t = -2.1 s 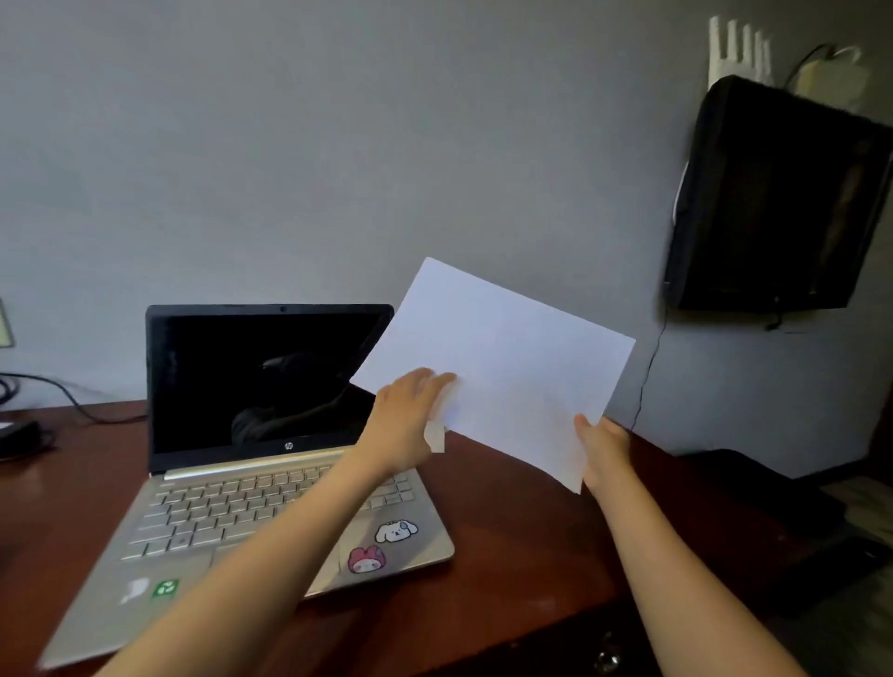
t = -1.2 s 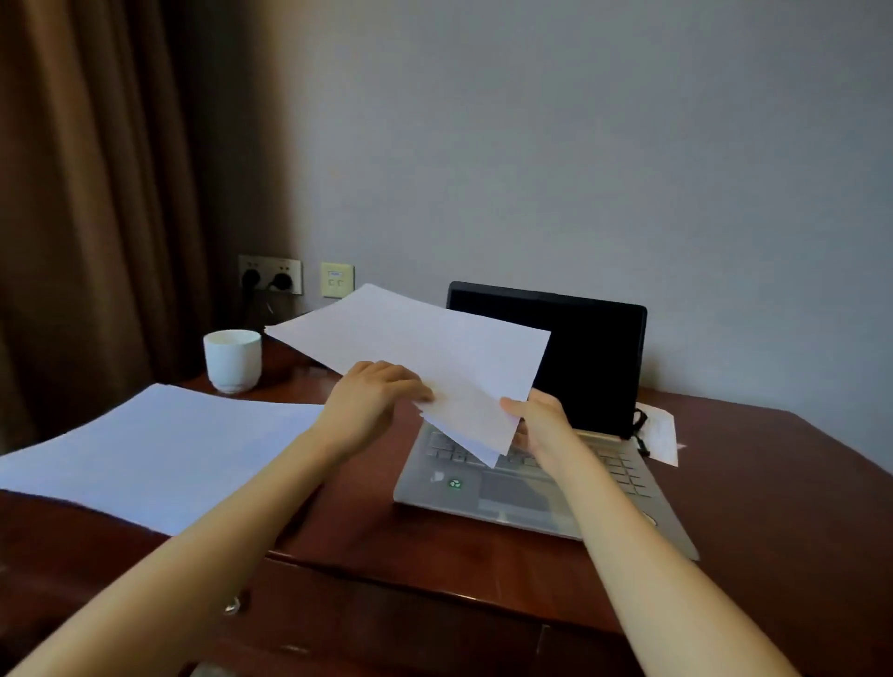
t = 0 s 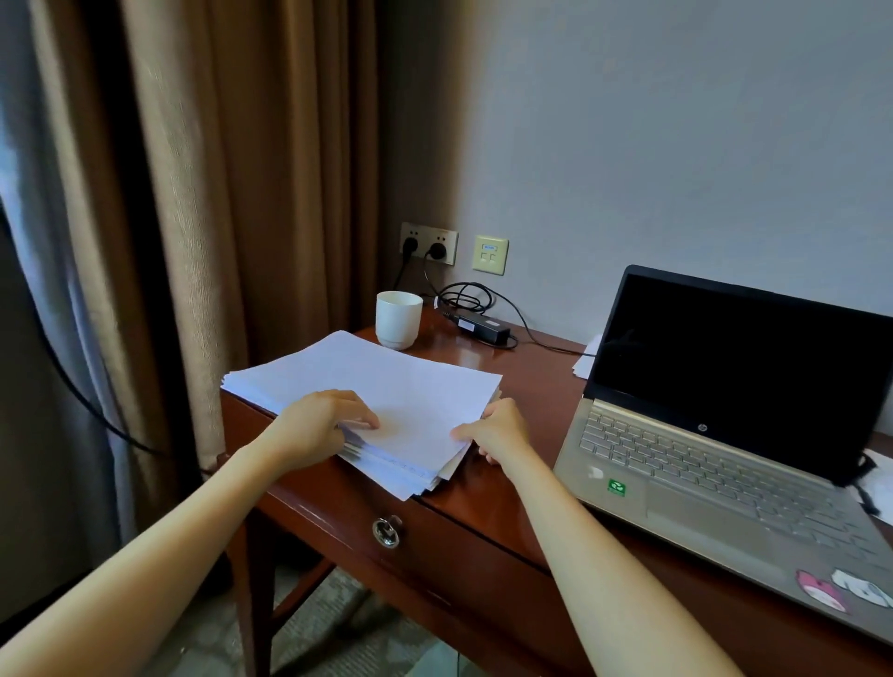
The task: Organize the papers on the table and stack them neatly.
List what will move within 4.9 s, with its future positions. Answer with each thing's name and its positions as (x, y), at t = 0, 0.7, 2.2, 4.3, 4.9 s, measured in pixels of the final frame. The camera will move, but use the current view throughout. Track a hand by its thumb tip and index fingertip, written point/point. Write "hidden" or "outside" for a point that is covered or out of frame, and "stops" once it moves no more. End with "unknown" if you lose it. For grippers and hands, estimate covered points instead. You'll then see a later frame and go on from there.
blank white sheets: (374, 394) (346, 391) hidden hidden hidden
printed sheets of paper: (879, 486) (879, 486) (879, 486) (887, 454) outside
left hand: (333, 424)/(377, 420) (492, 400)/(527, 416) outside/(866, 541) outside/(865, 535) outside/(885, 534)
right hand: (448, 434)/(471, 422) (605, 422)/(591, 421) outside (840, 434)/(837, 438) outside

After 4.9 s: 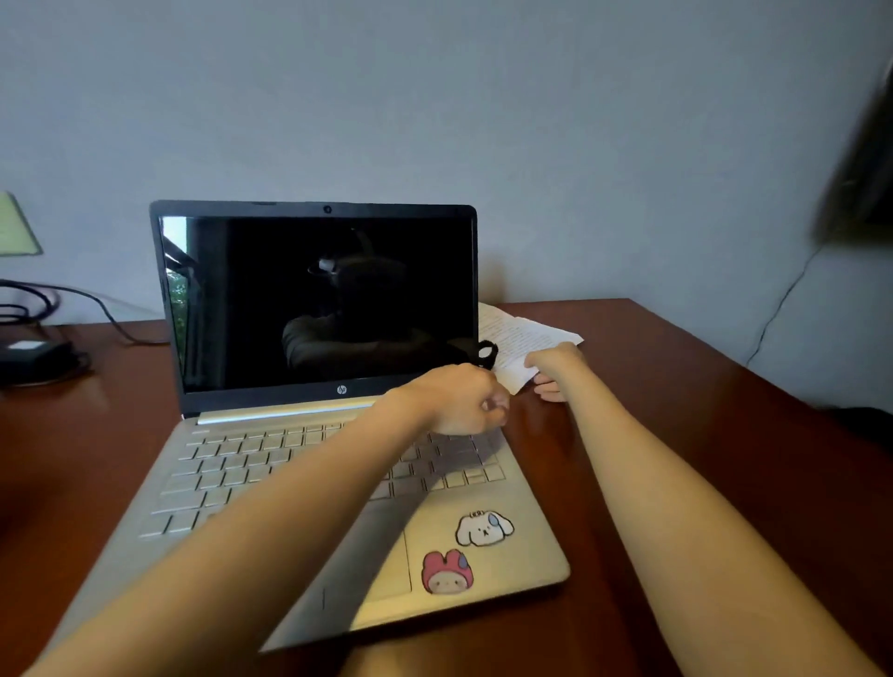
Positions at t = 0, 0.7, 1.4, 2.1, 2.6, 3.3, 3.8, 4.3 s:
printed sheets of paper: (523, 345) (519, 395) (519, 395) (447, 391) (438, 406) (396, 363) (385, 368) (413, 394)
left hand: (503, 411)/(501, 425) (531, 320)/(530, 334) (451, 167)/(464, 187) (392, 249)/(394, 265) (369, 278)/(366, 292) (341, 271)/(335, 260) (327, 285)/(320, 287) (325, 325)/(328, 334)
right hand: (528, 366)/(535, 366) (546, 318)/(543, 327) (512, 212)/(509, 230) (473, 303)/(481, 295) (455, 303)/(464, 304) (389, 244)/(384, 240) (380, 253)/(376, 251) (417, 284)/(417, 289)

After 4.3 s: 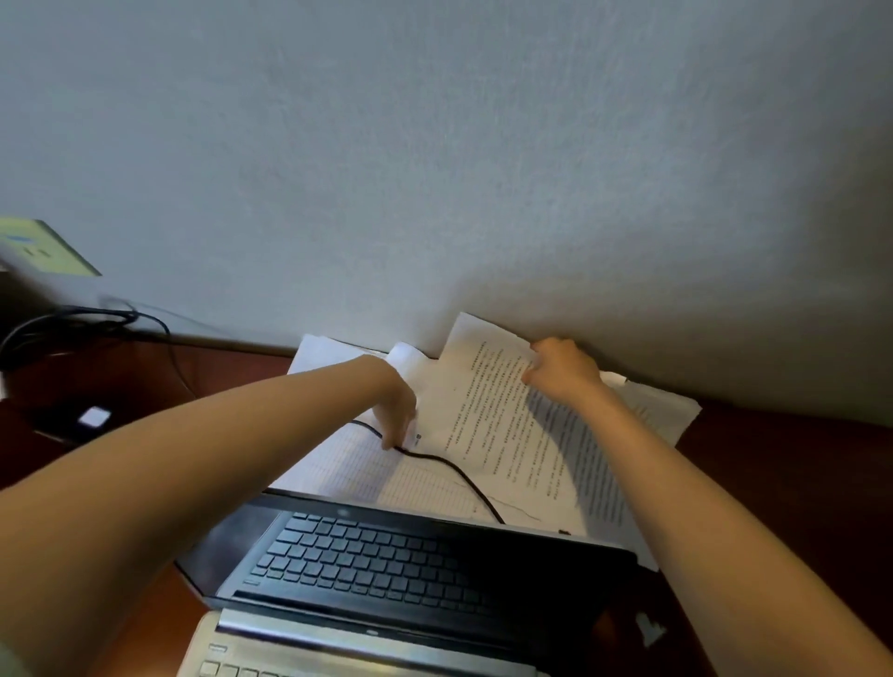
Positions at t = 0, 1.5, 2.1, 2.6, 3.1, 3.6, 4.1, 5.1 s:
printed sheets of paper: (502, 440) (452, 447) (443, 444) (603, 507) (688, 627) (729, 653) (787, 656) (745, 596)
left hand: (387, 441)/(397, 426) (435, 427)/(452, 386) (421, 416)/(438, 392) (500, 404)/(506, 391) (765, 524)/(770, 512) outside outside outside
right hand: (529, 369)/(529, 367) (513, 403)/(535, 383) (483, 444)/(493, 435) (687, 489)/(687, 496) (888, 676)/outside outside outside outside

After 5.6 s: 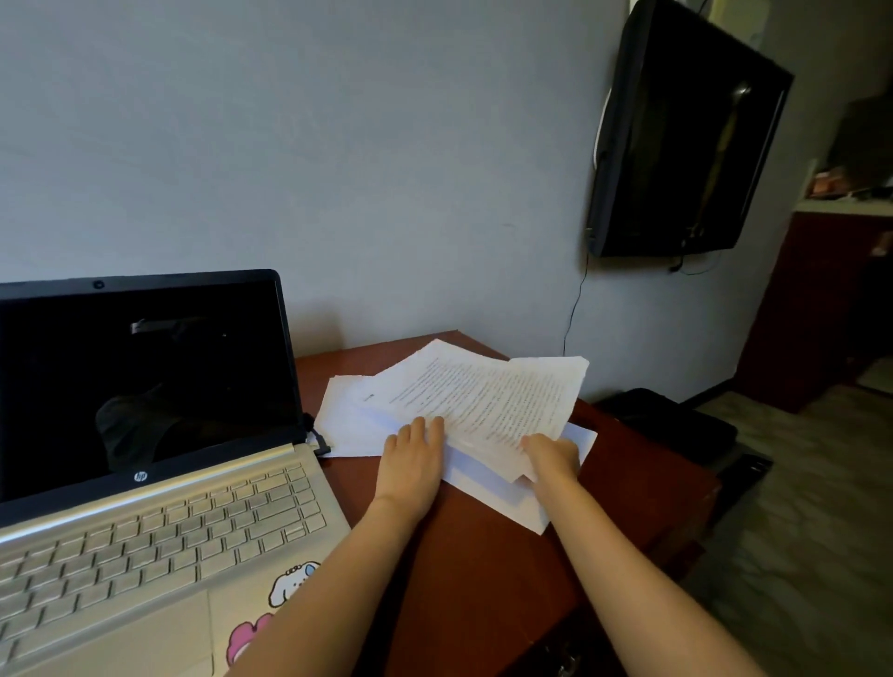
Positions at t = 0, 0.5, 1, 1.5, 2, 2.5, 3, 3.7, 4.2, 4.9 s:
printed sheets of paper: (474, 408) (466, 438) (449, 404) (431, 421) (485, 399) (500, 362) (477, 364) (482, 371) (478, 376) (375, 305)
left hand: (438, 440)/(440, 406) (432, 458)/(439, 444) (421, 454)/(423, 411) (414, 458)/(409, 435) (406, 420)/(378, 386) (393, 363)/(385, 351) (385, 364)/(381, 351) (398, 358)/(391, 343) (378, 348)/(385, 339) (263, 365)/(254, 337)
right hand: (529, 449)/(527, 438) (543, 442)/(572, 445) (518, 417)/(528, 412) (493, 420)/(505, 417) (547, 423)/(551, 413) (579, 395)/(586, 380) (573, 360)/(570, 351) (578, 356)/(572, 343) (568, 371)/(567, 356) (398, 381)/(396, 357)

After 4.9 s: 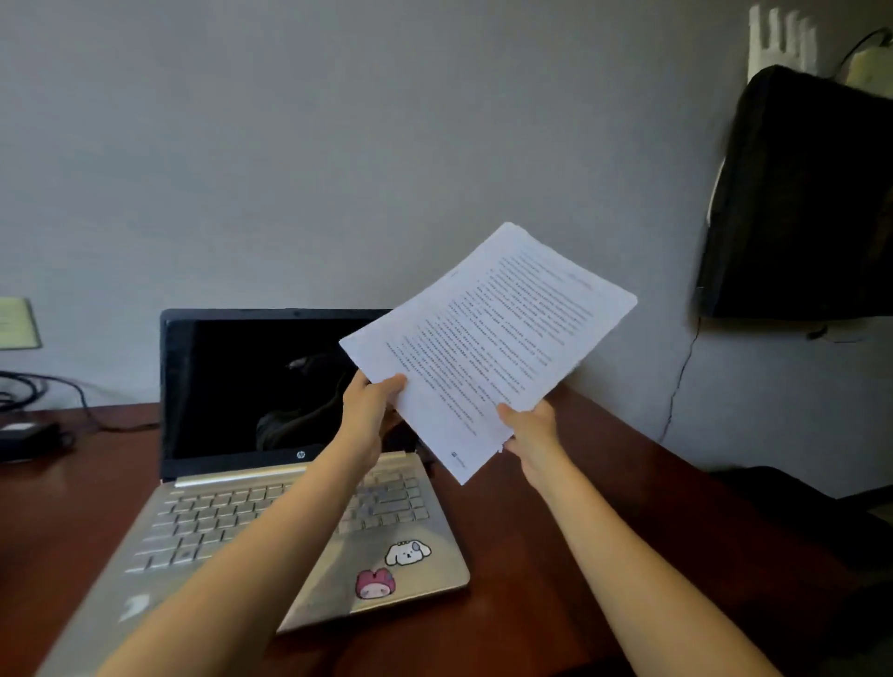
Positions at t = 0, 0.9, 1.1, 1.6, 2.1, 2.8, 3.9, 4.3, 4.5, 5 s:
printed sheets of paper: (486, 342) (33, 464) outside outside outside outside outside outside outside outside
left hand: (399, 380)/(394, 359) outside outside outside unknown
right hand: (498, 406)/(498, 387) (223, 465)/(217, 459) (115, 492)/(117, 479) outside outside outside outside outside outside outside

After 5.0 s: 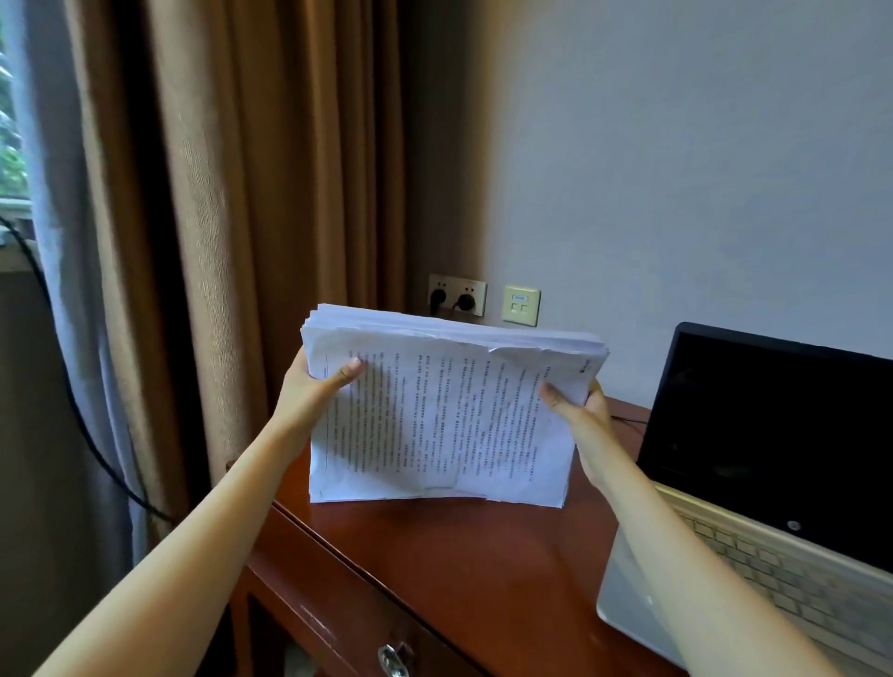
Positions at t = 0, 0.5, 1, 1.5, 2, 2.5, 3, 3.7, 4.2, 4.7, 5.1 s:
printed sheets of paper: (444, 415) (440, 420) (439, 418) (462, 347) (452, 360) (461, 398) (469, 375) (472, 376) (440, 332) (460, 367) (436, 399)
thick stack of white paper: (444, 408) (430, 412) (429, 411) (467, 325) (467, 339) (467, 379) (476, 352) (484, 354) (450, 314) (473, 352) (438, 376)
left hand: (368, 364)/(354, 345) (366, 362)/(348, 343) (364, 366)/(348, 360) (420, 330)/(371, 244) (401, 300)/(387, 295) (431, 314)/(408, 293) (428, 325)/(406, 307) (437, 306)/(420, 295) (367, 282)/(361, 288) (353, 375)/(342, 359) (355, 371)/(338, 352)
right hand: (536, 384)/(550, 372) (524, 407)/(541, 389) (522, 420)/(527, 403) (516, 259)/(522, 259) (514, 337)/(525, 326) (525, 325)/(529, 317) (537, 316)/(540, 309) (533, 320)/(538, 313) (549, 366)/(589, 367) (544, 371)/(548, 380) (529, 358)/(539, 353)

